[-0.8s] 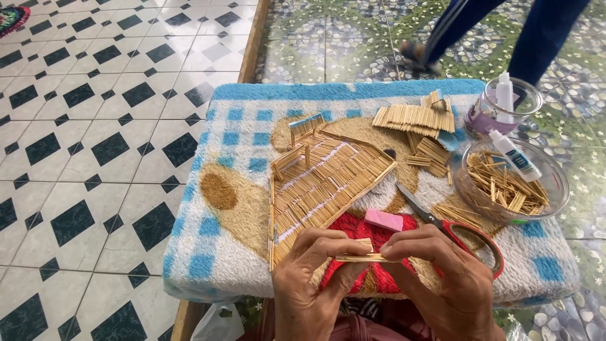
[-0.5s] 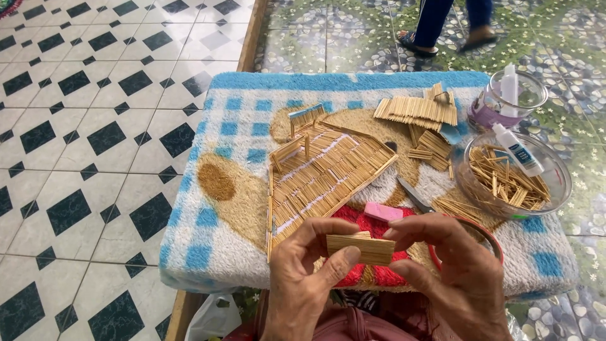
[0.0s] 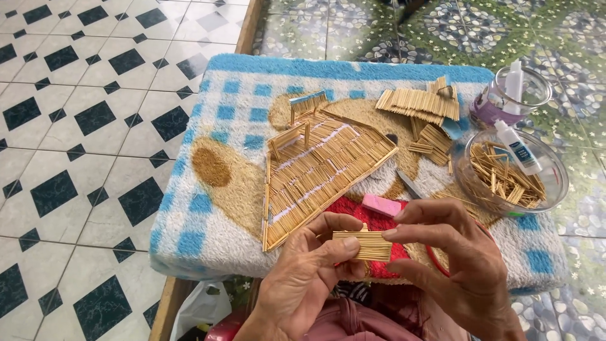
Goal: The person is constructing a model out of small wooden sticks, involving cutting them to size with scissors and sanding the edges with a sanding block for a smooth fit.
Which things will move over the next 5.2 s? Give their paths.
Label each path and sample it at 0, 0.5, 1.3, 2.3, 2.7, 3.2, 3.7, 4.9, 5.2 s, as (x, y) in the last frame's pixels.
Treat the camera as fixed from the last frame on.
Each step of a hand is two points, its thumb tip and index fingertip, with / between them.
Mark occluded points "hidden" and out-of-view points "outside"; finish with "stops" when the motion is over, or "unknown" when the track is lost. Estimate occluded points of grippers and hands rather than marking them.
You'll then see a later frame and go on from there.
small flat panel of glued wooden sticks: (363, 246) (370, 208) (281, 227) (269, 236) (269, 236) (271, 236) (267, 237) (265, 238) (262, 238)
left hand: (360, 242)/(359, 228) (302, 209)/(302, 194) (206, 130)/(213, 129) (213, 134)/(219, 132) (214, 135)/(219, 132) stops
right hand: (390, 265)/(393, 233) (389, 216)/(392, 207) (291, 220)/(285, 218) (283, 229)/(272, 226) (283, 229)/(273, 228) (283, 229)/(275, 228) (271, 236)/(264, 231) (266, 238)/(264, 235) (263, 239)/(259, 235)

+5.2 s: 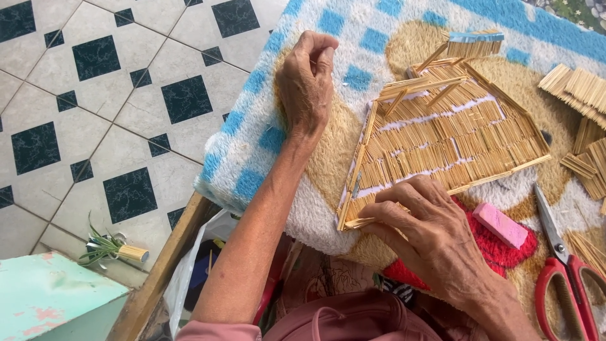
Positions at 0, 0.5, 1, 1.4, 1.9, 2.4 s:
small flat panel of glued wooden sticks: (365, 222) (363, 222) (354, 221) stops
right hand: (369, 225)/(360, 214) (360, 226)/(358, 223) (354, 224)/(352, 217) (355, 226)/(348, 216) (356, 223)/(353, 216) (354, 218)/(356, 216)

